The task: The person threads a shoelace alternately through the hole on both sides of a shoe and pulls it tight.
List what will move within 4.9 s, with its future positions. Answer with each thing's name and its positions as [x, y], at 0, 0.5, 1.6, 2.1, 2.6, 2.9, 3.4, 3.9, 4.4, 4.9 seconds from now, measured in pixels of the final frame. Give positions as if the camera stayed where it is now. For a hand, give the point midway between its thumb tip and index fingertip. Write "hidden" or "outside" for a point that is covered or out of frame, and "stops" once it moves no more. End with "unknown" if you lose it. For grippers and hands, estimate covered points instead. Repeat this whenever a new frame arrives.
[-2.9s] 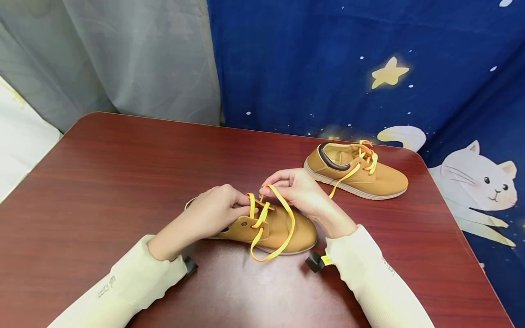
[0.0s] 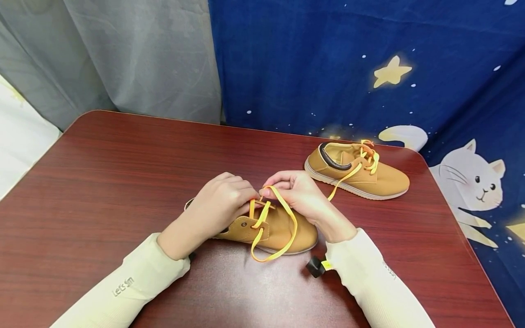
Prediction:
yellow-orange shoelace: [265, 218] [266, 218] [264, 218] [264, 218] [260, 218] [257, 218] [249, 216] [243, 217] stops
left hand: [252, 204] [242, 202] [233, 215] [209, 211] [192, 214] [174, 225] [146, 246] [123, 253] [106, 255] [88, 255]
right hand: [258, 192] [258, 194] [256, 202] [262, 200] [259, 200] [256, 204] [257, 208] [256, 208] [260, 207] [260, 215]

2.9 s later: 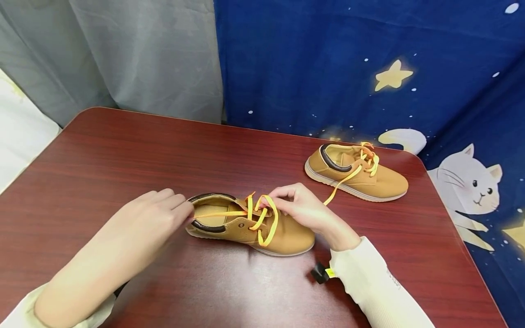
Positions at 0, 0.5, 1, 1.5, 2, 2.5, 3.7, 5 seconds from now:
yellow-orange shoelace: [258, 218] [251, 216] [245, 217] [243, 217] [241, 216] [239, 216] [226, 223] [244, 210]
left hand: [176, 223] [149, 244] [126, 251] [108, 252] [90, 252] [81, 254] [122, 270] [222, 208]
right hand: [257, 204] [258, 207] [257, 208] [261, 207] [261, 215] [258, 216] [258, 214] [247, 226]

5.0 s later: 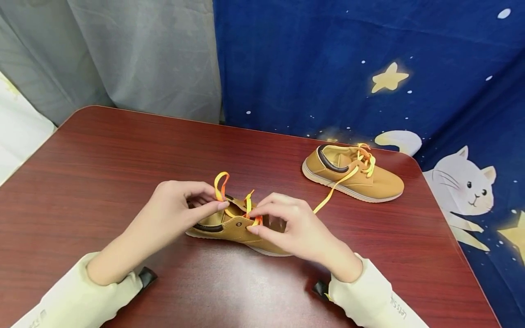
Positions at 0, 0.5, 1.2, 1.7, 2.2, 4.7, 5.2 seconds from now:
yellow-orange shoelace: [242, 210] [244, 203] [245, 204] [249, 208] [250, 209] [241, 224] [243, 222]
left hand: [220, 207] [238, 214] [237, 219] [239, 234] [237, 223] [152, 292] [199, 270]
right hand: [244, 225] [241, 228] [241, 227] [242, 228] [242, 227] [260, 202] [250, 199]

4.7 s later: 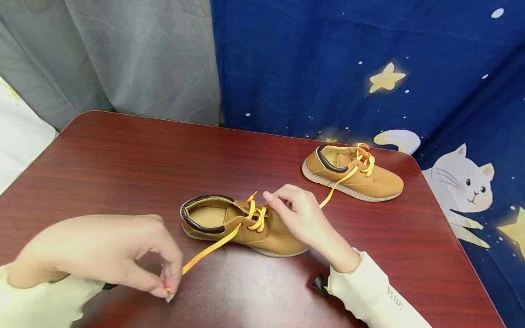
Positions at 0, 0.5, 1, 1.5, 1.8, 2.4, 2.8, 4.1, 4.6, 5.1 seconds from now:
yellow-orange shoelace: [242, 225] [244, 223] [248, 218] stops
left hand: [154, 293] [200, 271] [219, 201] [236, 210] stops
right hand: [260, 203] [250, 200] [252, 199] [246, 196] [253, 202] [259, 193] [262, 194] [255, 210] [259, 192] [254, 196]

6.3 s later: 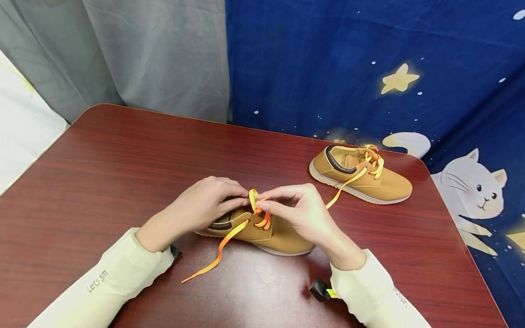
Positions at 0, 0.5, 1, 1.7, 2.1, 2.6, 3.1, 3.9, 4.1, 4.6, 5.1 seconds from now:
left hand: [244, 204] [244, 203] [245, 201] [246, 198] [246, 198] [245, 198] [242, 200] [251, 192] [250, 189] [247, 175] [237, 158]
right hand: [252, 204] [250, 199] [247, 204] [249, 212] [250, 213] [253, 218] [252, 213] [266, 190] [267, 203] [266, 209] [269, 208]

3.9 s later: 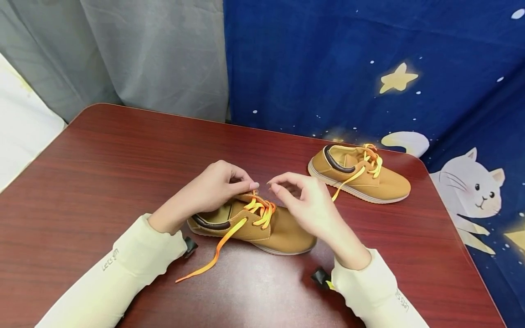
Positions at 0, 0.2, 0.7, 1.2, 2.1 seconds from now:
left hand: [250, 191] [248, 188] [246, 174] [236, 158] [211, 136]
right hand: [264, 189] [266, 203] [265, 208] stops

